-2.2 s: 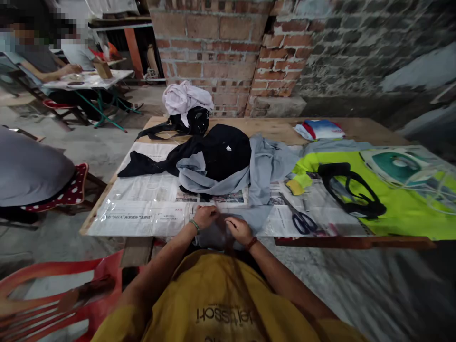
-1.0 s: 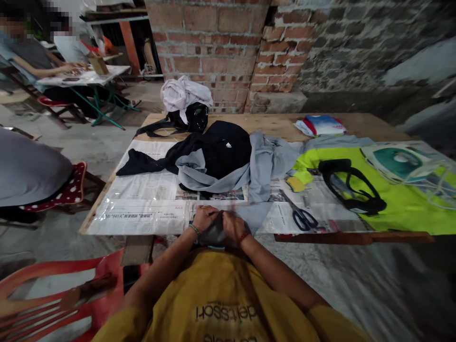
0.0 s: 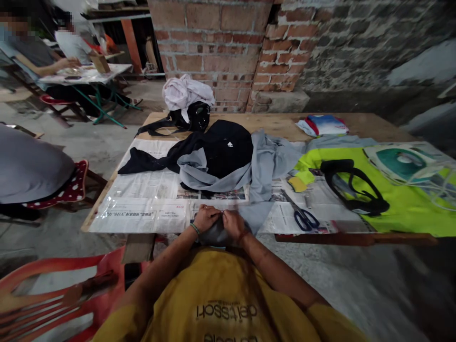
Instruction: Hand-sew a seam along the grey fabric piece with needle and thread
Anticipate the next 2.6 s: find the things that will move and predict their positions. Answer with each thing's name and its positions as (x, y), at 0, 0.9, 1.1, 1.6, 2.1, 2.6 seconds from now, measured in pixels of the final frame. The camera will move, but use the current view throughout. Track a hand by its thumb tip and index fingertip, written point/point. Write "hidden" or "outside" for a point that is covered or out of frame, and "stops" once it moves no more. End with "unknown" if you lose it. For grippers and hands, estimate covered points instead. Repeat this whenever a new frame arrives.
grey fabric piece: (251, 215) (236, 228) (237, 229) (234, 229) (237, 228) (242, 223)
sewing needle with thread: (222, 213) (220, 208) (221, 208) (222, 206) (224, 196) (237, 176)
right hand: (223, 216)/(222, 218) (217, 209)/(221, 213) (218, 206)/(220, 211) (218, 203)/(221, 206) (220, 191)/(223, 194) (233, 171)/(237, 173)

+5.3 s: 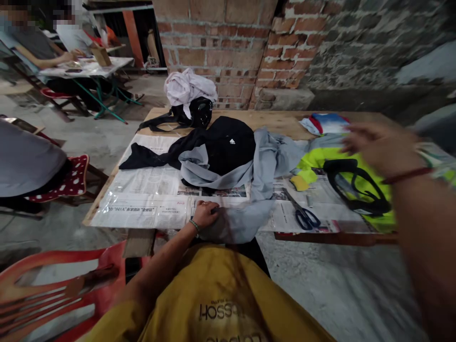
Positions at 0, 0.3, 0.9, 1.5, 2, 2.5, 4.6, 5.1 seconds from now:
grey fabric piece: (244, 219) (239, 222) (234, 226) (234, 226) (233, 226) (233, 226) (233, 226) (252, 212)
sewing needle with thread: (343, 136) (233, 194) (219, 206) (219, 206) (217, 206) (216, 202) (215, 204) (222, 208)
right hand: (340, 133)/(322, 141) (236, 197)/(229, 198) (222, 206)/(219, 211) (222, 207)/(219, 211) (222, 208)/(218, 213) (218, 203)/(212, 202) (212, 203)/(218, 210) (221, 207)/(221, 210)

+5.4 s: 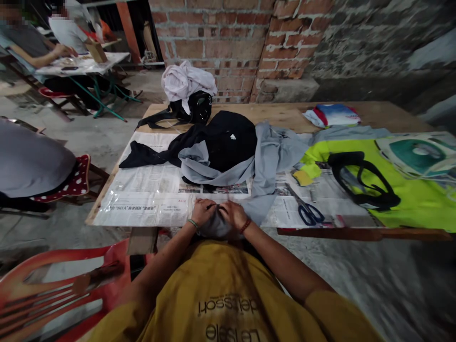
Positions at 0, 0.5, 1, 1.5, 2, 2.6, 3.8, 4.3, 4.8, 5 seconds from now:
grey fabric piece: (253, 210) (252, 210) (252, 209) (253, 210) (253, 209) (237, 220) (244, 215) stops
sewing needle with thread: (219, 206) (217, 206) (217, 205) (217, 204) (218, 198) (222, 188) hidden hidden hidden (256, 211)
right hand: (219, 210)/(217, 210) (218, 207)/(215, 209) (218, 207)/(214, 206) (218, 205)/(216, 208) (218, 199)/(217, 201) (224, 181)/(228, 183) unknown

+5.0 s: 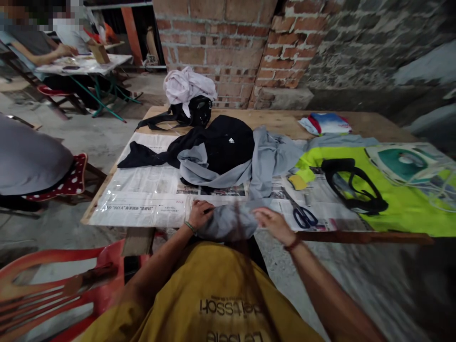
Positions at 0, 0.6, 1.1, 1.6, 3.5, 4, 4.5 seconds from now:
grey fabric piece: (239, 219) (250, 213) stops
sewing needle with thread: (253, 213) (222, 219) (222, 218) hidden (218, 206) (215, 204) (228, 210)
left hand: (210, 211)/(213, 212) (210, 222)/(214, 224) (210, 218)/(215, 215) (213, 219)/(217, 219) (218, 209)/(216, 206) (216, 206)/(214, 203) (211, 213)/(211, 209)
right hand: (255, 210)/(253, 214) (224, 228)/(218, 230) (223, 227)/(218, 227) unknown

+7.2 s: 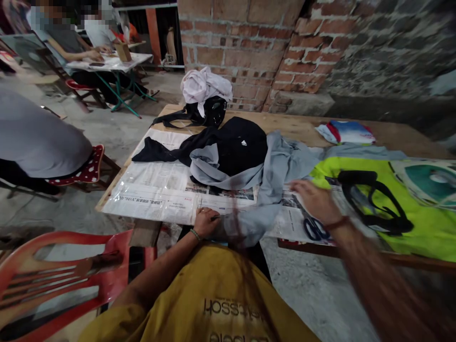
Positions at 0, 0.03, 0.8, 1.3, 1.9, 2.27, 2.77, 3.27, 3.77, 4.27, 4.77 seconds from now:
grey fabric piece: (249, 221) (249, 221) (254, 220) (254, 220) (254, 220) (253, 220) (254, 221) (263, 213) (260, 214) stops
sewing needle with thread: (274, 191) (274, 191) (222, 222) (221, 219) (218, 218) (219, 220) (220, 220) (230, 216) (215, 212) (219, 208) (223, 199)

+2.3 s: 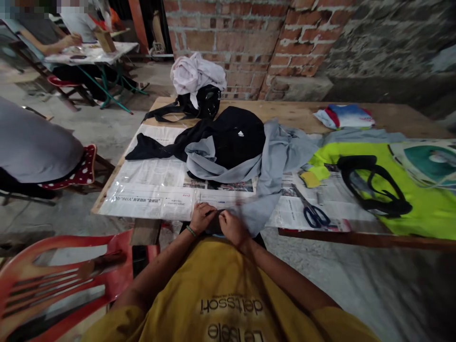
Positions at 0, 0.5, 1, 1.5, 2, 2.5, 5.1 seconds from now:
grey fabric piece: (254, 212) (254, 212) (263, 205) (261, 206) (259, 206) (260, 208) (249, 214)
sewing needle with thread: (219, 214) (220, 214) (230, 210) (215, 206) (218, 202) (222, 193) hidden
right hand: (219, 216)/(217, 218) (220, 217)/(219, 222) (231, 209)/(228, 211) (215, 207)/(218, 211) (218, 203)/(219, 204) (217, 190)/(218, 191) unknown

